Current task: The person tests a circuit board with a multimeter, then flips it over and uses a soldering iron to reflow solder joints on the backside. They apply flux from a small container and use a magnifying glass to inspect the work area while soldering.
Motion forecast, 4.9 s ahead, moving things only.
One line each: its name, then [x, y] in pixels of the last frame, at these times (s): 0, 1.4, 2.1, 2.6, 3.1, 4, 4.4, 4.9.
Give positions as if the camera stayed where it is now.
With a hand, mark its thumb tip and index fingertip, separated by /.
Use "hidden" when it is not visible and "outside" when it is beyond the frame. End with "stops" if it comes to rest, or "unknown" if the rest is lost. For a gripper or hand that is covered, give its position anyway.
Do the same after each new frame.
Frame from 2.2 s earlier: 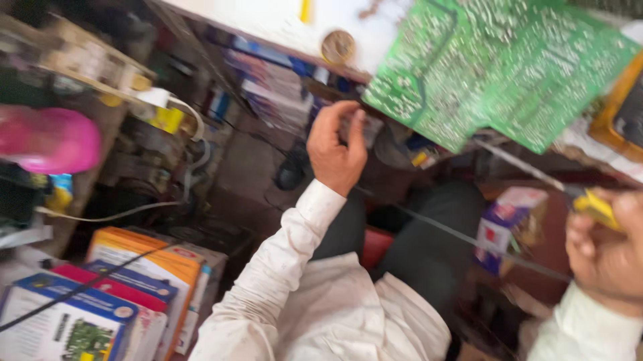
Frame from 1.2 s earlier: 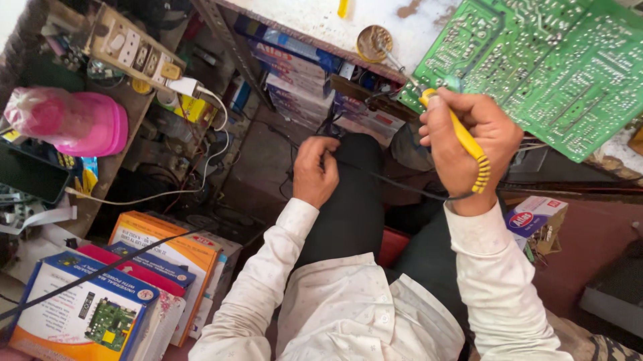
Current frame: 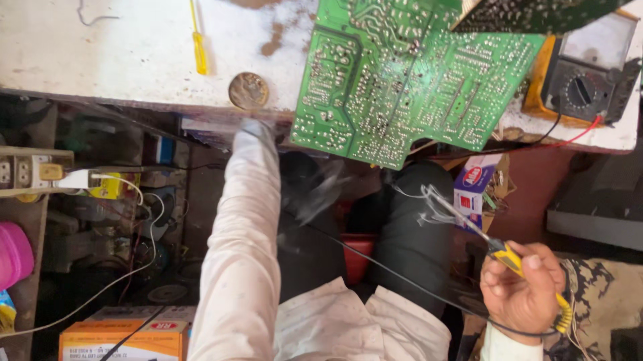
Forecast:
yellow-handled soldering iron: [505, 257] [522, 197] [506, 171] [513, 164] [485, 224] [466, 229] [470, 228] [529, 194]
left hand: [276, 83]/[274, 65] [399, 251]/[397, 235] [402, 254]/[402, 238] [402, 253]/[400, 238] [404, 253]/[395, 244] [406, 256]/[398, 245] [407, 256]/[397, 245] [399, 252]/[400, 233]
right hand: [532, 263]/[515, 259] [548, 193]/[535, 197] [534, 157]/[521, 170] [542, 152]/[527, 162] [509, 224]/[500, 226] [487, 231]/[476, 227] [494, 232]/[484, 230] [549, 199]/[532, 191]

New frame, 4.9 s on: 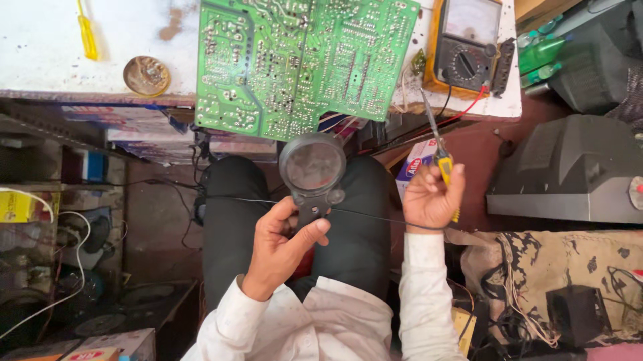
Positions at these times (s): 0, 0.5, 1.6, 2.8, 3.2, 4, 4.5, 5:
yellow-handled soldering iron: [445, 165] [447, 178] [396, 197] [200, 99] [370, 139] [402, 182] [407, 172] [423, 161]
black magnifying glass: [312, 178] [319, 174] [319, 174] [208, 198] [267, 182] [321, 168] stops
left hand: [324, 226]/[323, 208] [325, 225]/[322, 208] [326, 224]/[314, 219] [239, 238]/[232, 220] [282, 228]/[277, 215] [324, 216]/[306, 217] stops
right hand: [461, 168]/[446, 162] [463, 177]/[446, 177] [417, 195]/[410, 196] [199, 90]/[205, 87] [386, 131]/[376, 137] [422, 175]/[413, 181] [426, 161]/[417, 170] [445, 154]/[440, 162]

